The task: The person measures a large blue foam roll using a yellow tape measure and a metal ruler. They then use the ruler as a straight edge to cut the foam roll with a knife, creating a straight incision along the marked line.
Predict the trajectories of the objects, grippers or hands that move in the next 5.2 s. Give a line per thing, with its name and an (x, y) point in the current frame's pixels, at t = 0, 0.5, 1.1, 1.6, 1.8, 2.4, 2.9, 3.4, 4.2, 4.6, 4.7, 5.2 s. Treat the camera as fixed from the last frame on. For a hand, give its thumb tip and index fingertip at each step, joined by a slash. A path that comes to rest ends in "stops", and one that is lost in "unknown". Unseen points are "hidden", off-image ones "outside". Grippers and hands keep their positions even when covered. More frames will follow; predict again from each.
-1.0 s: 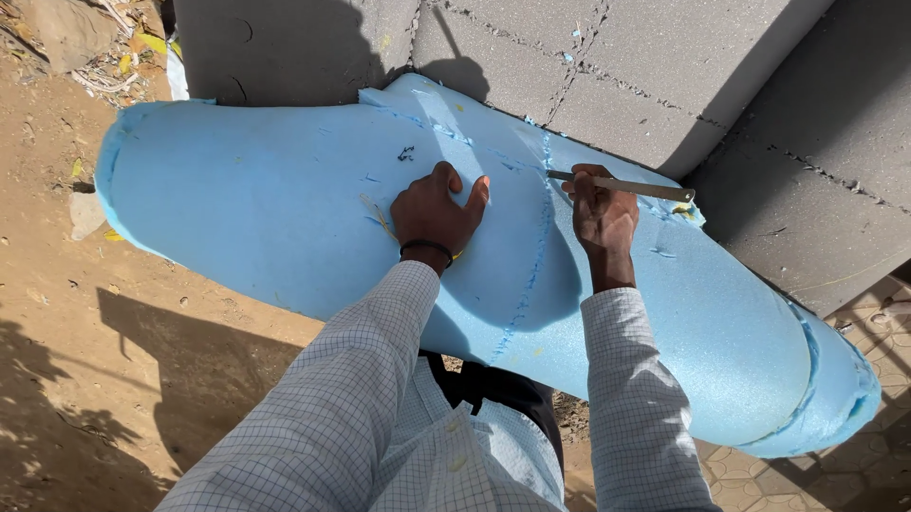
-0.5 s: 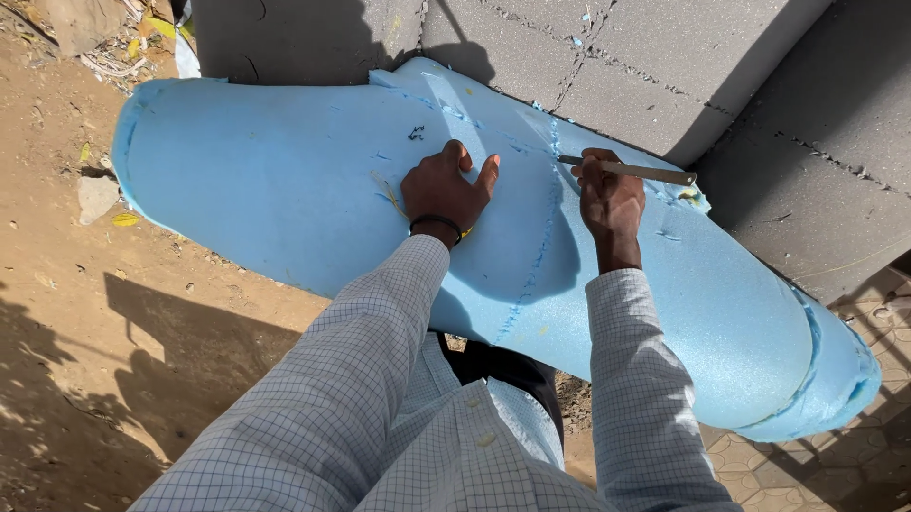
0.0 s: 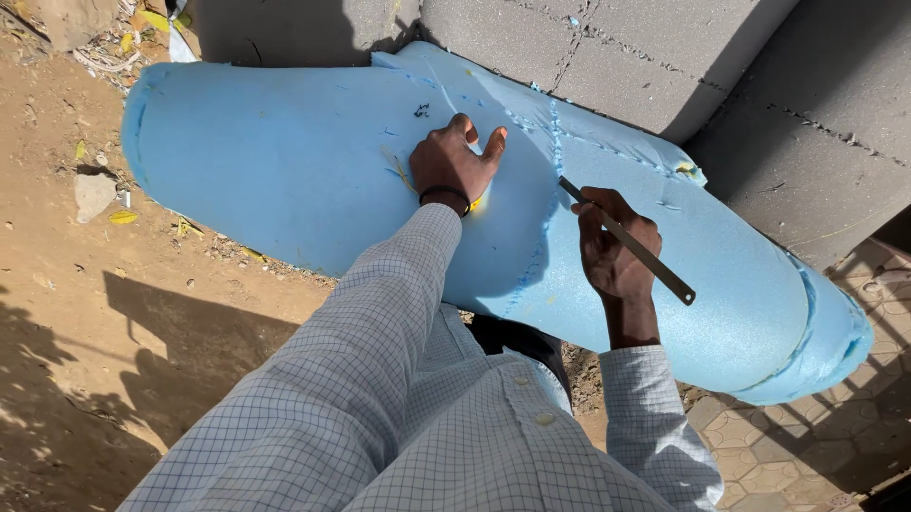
thin metal blade: (626, 240) (583, 345) (569, 383) (570, 408) (554, 403) (533, 327) (505, 385) (499, 373) (493, 371) (497, 403) (507, 400) (505, 390)
yellow tape measure: (473, 205) (462, 202) (434, 291) (440, 303) (441, 296) (438, 282) stops
blue foam roll: (505, 206) (510, 220) (518, 251) (522, 266) (521, 269) (513, 264) (511, 261) (509, 263) stops
left hand: (505, 130)/(474, 144) (504, 139)/(474, 147) (483, 263)/(462, 246) (488, 284)/(464, 255) (490, 280)/(461, 250) (489, 273)/(461, 239) stops
right hand: (590, 212)/(578, 196) (569, 298)/(566, 272) (549, 343)/(550, 315) (606, 385)/(556, 335) (546, 373)/(565, 343) (539, 317)/(542, 309) (510, 372)/(515, 364) (503, 366)/(508, 356) (492, 356)/(496, 351) (503, 381)/(502, 380) (512, 382)/(514, 380) (509, 380)/(512, 378)

